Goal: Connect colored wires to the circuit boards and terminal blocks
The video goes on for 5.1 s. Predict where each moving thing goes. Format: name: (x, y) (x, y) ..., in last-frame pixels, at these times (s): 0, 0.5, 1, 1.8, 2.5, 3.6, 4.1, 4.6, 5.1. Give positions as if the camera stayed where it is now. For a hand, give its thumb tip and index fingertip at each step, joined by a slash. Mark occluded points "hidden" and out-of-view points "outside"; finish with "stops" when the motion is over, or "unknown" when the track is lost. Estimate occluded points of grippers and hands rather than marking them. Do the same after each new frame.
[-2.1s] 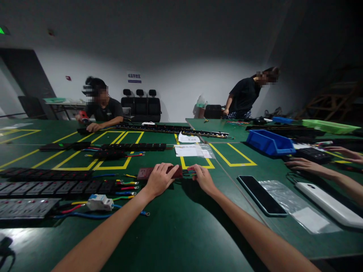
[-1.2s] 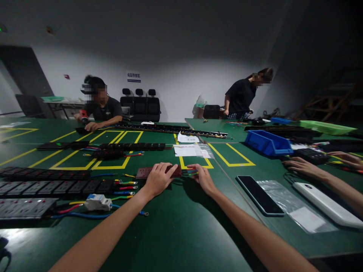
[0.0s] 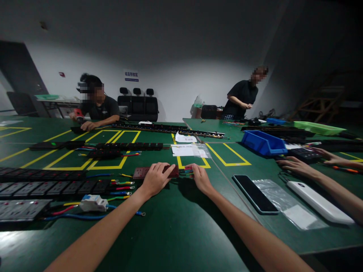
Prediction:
right hand: (192, 164)/(185, 169) (193, 164)/(186, 171) (192, 164)/(189, 173) (192, 163)/(190, 174) stops

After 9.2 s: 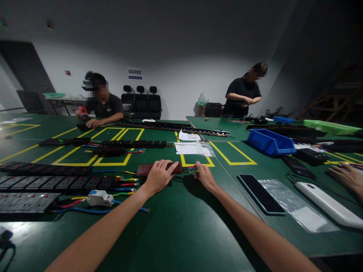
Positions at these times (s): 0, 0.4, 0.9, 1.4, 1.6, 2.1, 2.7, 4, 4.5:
left hand: (173, 174)/(177, 163) (172, 173)/(177, 162) (173, 173)/(177, 162) (173, 172)/(177, 161) (173, 173)/(177, 162) (173, 173)/(178, 162) (174, 175)/(178, 163) (174, 176)/(177, 173) (174, 176)/(177, 173)
right hand: (196, 161)/(194, 172) (200, 158)/(195, 170) (198, 158)/(199, 168) (199, 157)/(200, 170) (200, 157)/(198, 169) (198, 158)/(199, 171) (199, 159)/(198, 169) stops

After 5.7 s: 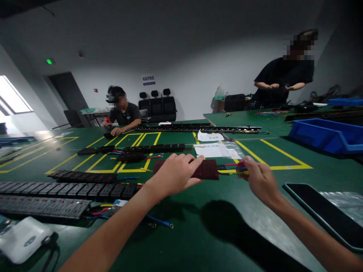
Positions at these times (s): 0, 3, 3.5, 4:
dark red socket module with colored wires: (186, 168) (109, 165) stops
short black socket module with colored wires: (134, 157) (166, 167) (169, 173) (169, 172)
left hand: (200, 180)/(203, 158) (167, 171)/(174, 164) (186, 177)/(182, 163) (187, 178)/(184, 164)

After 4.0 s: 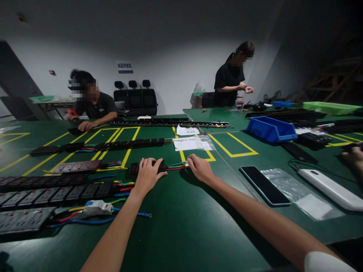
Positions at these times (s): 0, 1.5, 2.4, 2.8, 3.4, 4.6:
left hand: (165, 172)/(162, 159) (172, 175)/(166, 160) (172, 179)/(168, 164) (172, 177)/(166, 163) stops
right hand: (188, 159)/(188, 161) (192, 156)/(187, 163) (187, 162)/(183, 168) (189, 158)/(184, 167) (192, 156)/(187, 167) (192, 157)/(186, 164)

